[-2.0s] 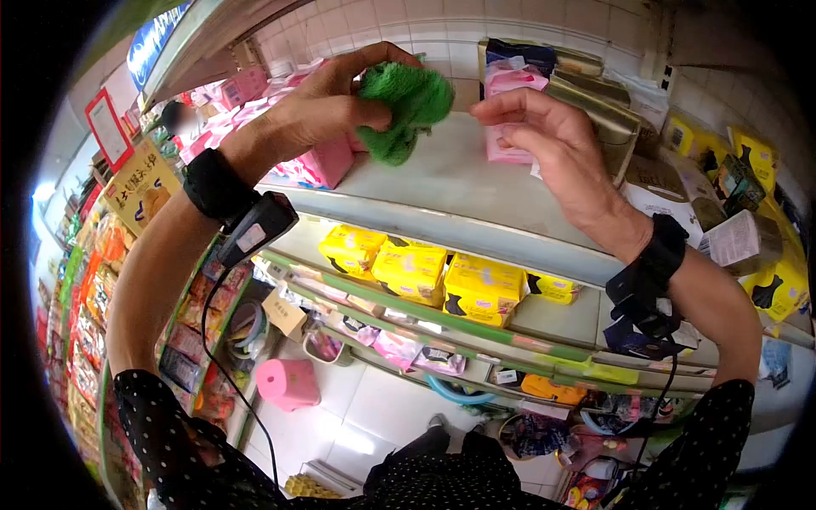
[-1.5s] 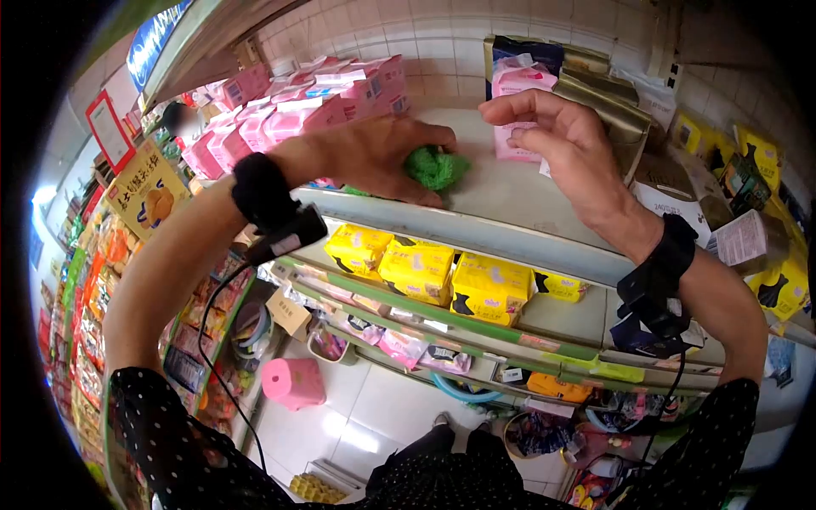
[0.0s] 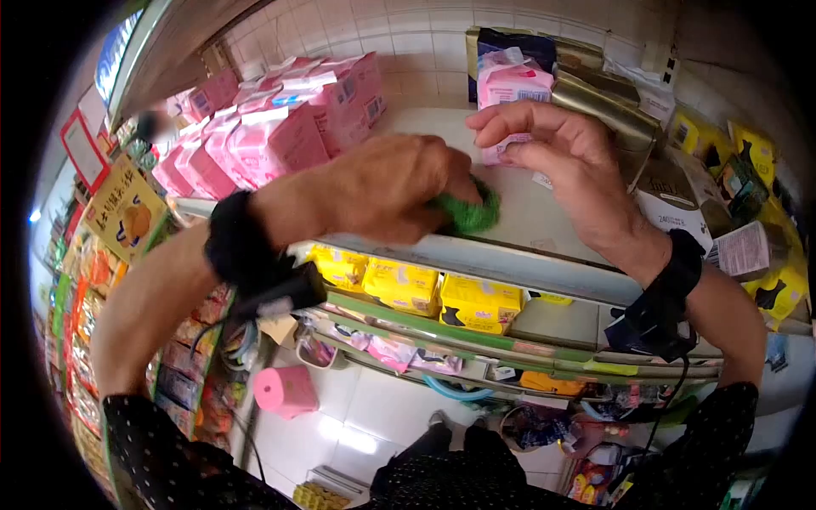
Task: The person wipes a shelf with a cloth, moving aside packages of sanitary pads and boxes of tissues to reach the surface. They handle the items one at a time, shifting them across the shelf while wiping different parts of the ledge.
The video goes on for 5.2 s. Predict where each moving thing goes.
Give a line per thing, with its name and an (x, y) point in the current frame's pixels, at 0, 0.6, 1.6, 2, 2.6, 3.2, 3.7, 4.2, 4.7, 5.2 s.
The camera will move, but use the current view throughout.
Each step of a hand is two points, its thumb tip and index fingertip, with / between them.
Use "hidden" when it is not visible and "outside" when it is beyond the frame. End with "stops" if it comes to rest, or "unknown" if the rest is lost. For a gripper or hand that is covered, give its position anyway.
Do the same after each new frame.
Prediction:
green cleaning cloth: (464, 208) (418, 161) (436, 199) (428, 125) (424, 127) (497, 217) (504, 234) (423, 207) (428, 205) (430, 202)
navy and gold LA88 pack: (515, 47) (515, 47) (515, 47) (515, 47) (515, 47) (515, 47) (515, 47) (515, 47) (506, 65) (505, 63)
left hand: (437, 213)/(468, 203) (431, 148)/(445, 134) (423, 210)/(440, 192) (432, 118)/(437, 109) (417, 126)/(442, 111) (462, 227)/(505, 215) (483, 252)/(500, 216) (488, 263)/(482, 230) stops
right hand: (518, 153)/(481, 141) (515, 143)/(491, 137) (515, 148)/(489, 144) (518, 146)/(494, 143) (519, 144)/(491, 144) (517, 139)/(487, 130) (542, 33)/(507, 19) (512, 31)/(514, 20) (519, 38)/(515, 33) (507, 35)/(509, 31)

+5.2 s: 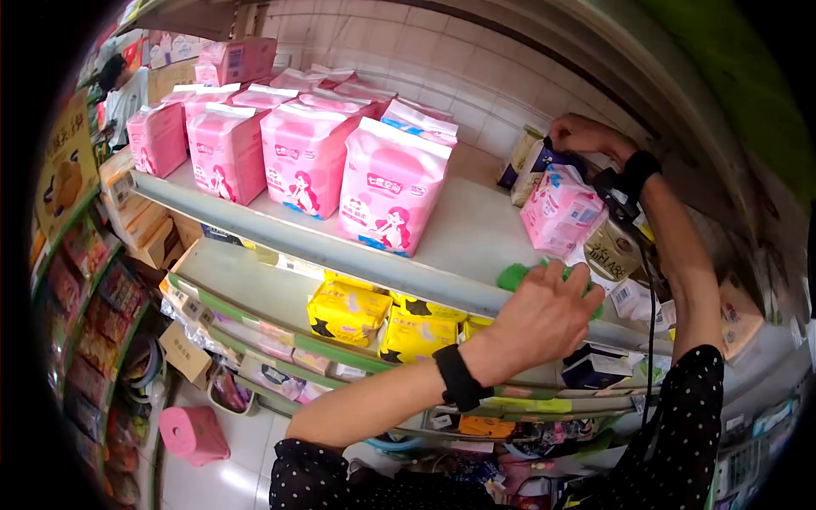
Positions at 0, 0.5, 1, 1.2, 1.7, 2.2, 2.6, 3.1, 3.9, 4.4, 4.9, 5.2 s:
pink sanitary pad pack: (562, 212) (562, 212) (562, 212) (562, 212) (562, 212) (562, 212) (562, 212) (562, 212) (562, 212) (562, 212) (563, 215) (559, 191)
navy and gold LA88 pack: (541, 164) (541, 167) (541, 163) (538, 166) (537, 167) (534, 164) (487, 158) stops
gold LA88 pack: (520, 156) (520, 156) (520, 156) (520, 156) (520, 156) (520, 156) (520, 156) (520, 156) (501, 119) (482, 119) stops
right hand: (558, 147)/(559, 144) (560, 151)/(561, 149) (561, 138)/(560, 135) (559, 142)/(557, 140) (557, 145)/(559, 143) (554, 133)/(556, 129) (496, 112)/(501, 106) (515, 104)/(515, 105) (504, 106)/(511, 107) (521, 114)/(518, 113) (563, 176)/(570, 175) (579, 153)/(589, 154)

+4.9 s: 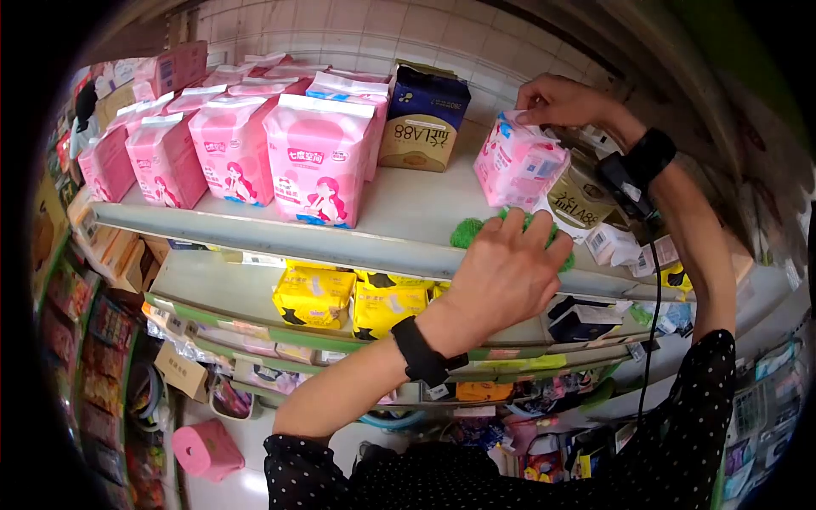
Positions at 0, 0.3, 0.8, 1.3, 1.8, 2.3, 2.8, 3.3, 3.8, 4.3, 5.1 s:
green cleaning cloth: (485, 231) (481, 231) (479, 232) (483, 233) (497, 232) (561, 256) (518, 230) (466, 168) (467, 158) (494, 231) (484, 182)
pink sanitary pad pack: (520, 163) (509, 137) (448, 172) (426, 149) (444, 129) stops
left hand: (545, 272)/(551, 253) (545, 275)/(550, 255) (547, 274)/(553, 252) (550, 275)/(554, 251) (545, 275)/(556, 248) (545, 263)/(563, 244) (518, 250)/(517, 224) (471, 156)/(464, 143) (481, 156)/(468, 148) (513, 216)/(492, 206) (498, 179)/(489, 173)
right hand: (515, 122)/(523, 121) (527, 93)/(538, 95) (437, 113)/(436, 97) (442, 170)/(420, 116) (477, 110)/(461, 73) (597, 132)/(579, 121) (562, 183)/(554, 148) (569, 191)/(563, 142) (579, 189)/(573, 140) (574, 189)/(576, 147) (578, 185)/(581, 165)

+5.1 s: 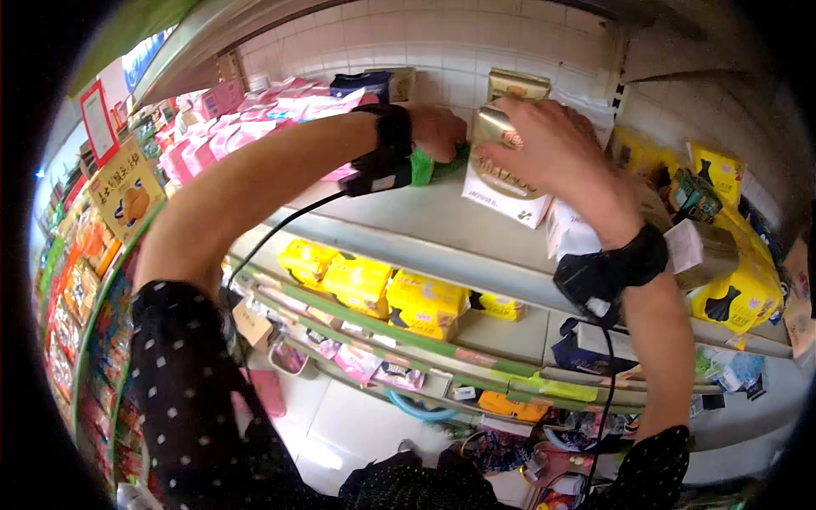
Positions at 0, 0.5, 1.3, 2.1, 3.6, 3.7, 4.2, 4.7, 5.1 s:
green cleaning cloth: (433, 163) (408, 199) (413, 180) (428, 222) (433, 160) (445, 149) (434, 167) (426, 185) (419, 188)
left hand: (440, 157)/(450, 155) (415, 187)/(430, 181) (416, 169)/(448, 166) (408, 224)/(448, 231) (439, 156)/(460, 148) (450, 142)/(467, 134) (443, 169)/(464, 152) (423, 175)/(444, 158) (463, 129)/(467, 120)
right hand: (489, 146)/(511, 124) (487, 145)/(508, 120) (488, 145)/(509, 125) (486, 150)/(507, 119) (485, 155)/(500, 109) (484, 152)/(503, 116) (484, 154)/(501, 109) (482, 152)/(498, 111) (490, 146)/(510, 127)

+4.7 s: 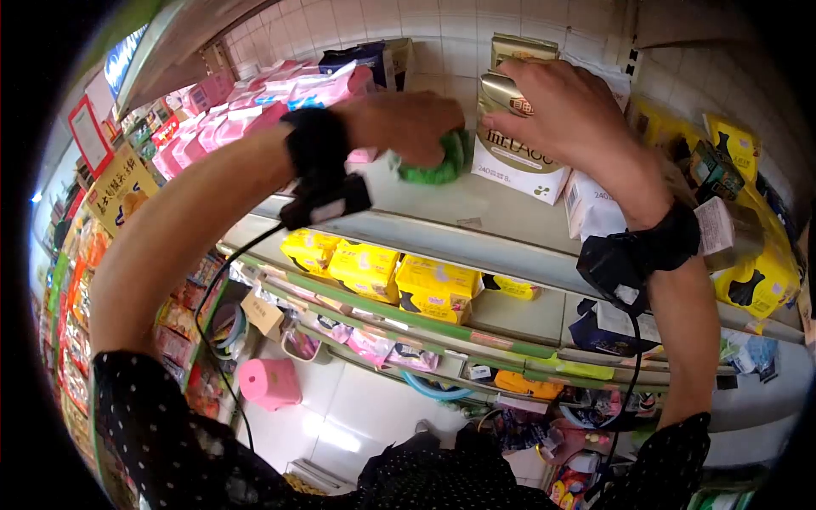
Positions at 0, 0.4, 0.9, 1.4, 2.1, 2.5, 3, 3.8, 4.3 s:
green cleaning cloth: (431, 161) (423, 164) (413, 168) (443, 198) (392, 202) (479, 210) (480, 216) (476, 226) (474, 227)
gold and white LA88 pack: (520, 143) (523, 140) (527, 145) (532, 147) (517, 146) (521, 147) (470, 90) (429, 68) (426, 79)
left hand: (427, 150)/(449, 131) (467, 99)/(470, 90) (432, 162)/(420, 138) (448, 211)/(469, 193) (408, 204)/(423, 189) (454, 230)/(479, 200) (460, 233)/(469, 196) (461, 241)/(454, 205) (462, 238)/(453, 203)
right hand: (492, 122)/(506, 77) (501, 114)/(521, 93) (495, 121)/(514, 76) (491, 113)/(514, 85) (489, 120)/(508, 77) (495, 126)/(504, 64) (480, 65)/(470, 18) (428, 55)/(417, 28) (443, 51)/(441, 26)

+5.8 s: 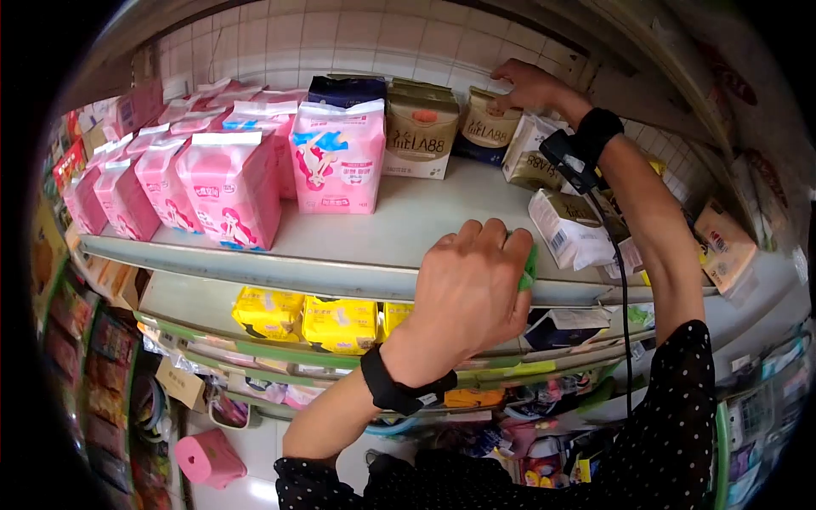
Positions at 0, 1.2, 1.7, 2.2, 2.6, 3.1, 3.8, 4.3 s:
green cleaning cloth: (527, 265) (526, 269) (527, 269) (526, 266) (527, 238) (509, 240) (502, 246) (496, 252)
navy and gold LA88 pack: (488, 125) (502, 84) (423, 152) (431, 146) stops
left hand: (511, 284)/(515, 250) (509, 287)/(516, 250) (511, 287)/(514, 253) (505, 289)/(519, 249) (522, 260)/(527, 198) (506, 246)/(495, 222) (470, 157)/(470, 143) (484, 260)/(509, 238)
right hand: (489, 101)/(493, 71) (519, 74)/(526, 45) (418, 143)/(419, 113) (539, 80)/(515, 71) (629, 132)/(604, 118) (560, 153)/(543, 136) (551, 134)/(534, 120) (551, 138)/(531, 130)

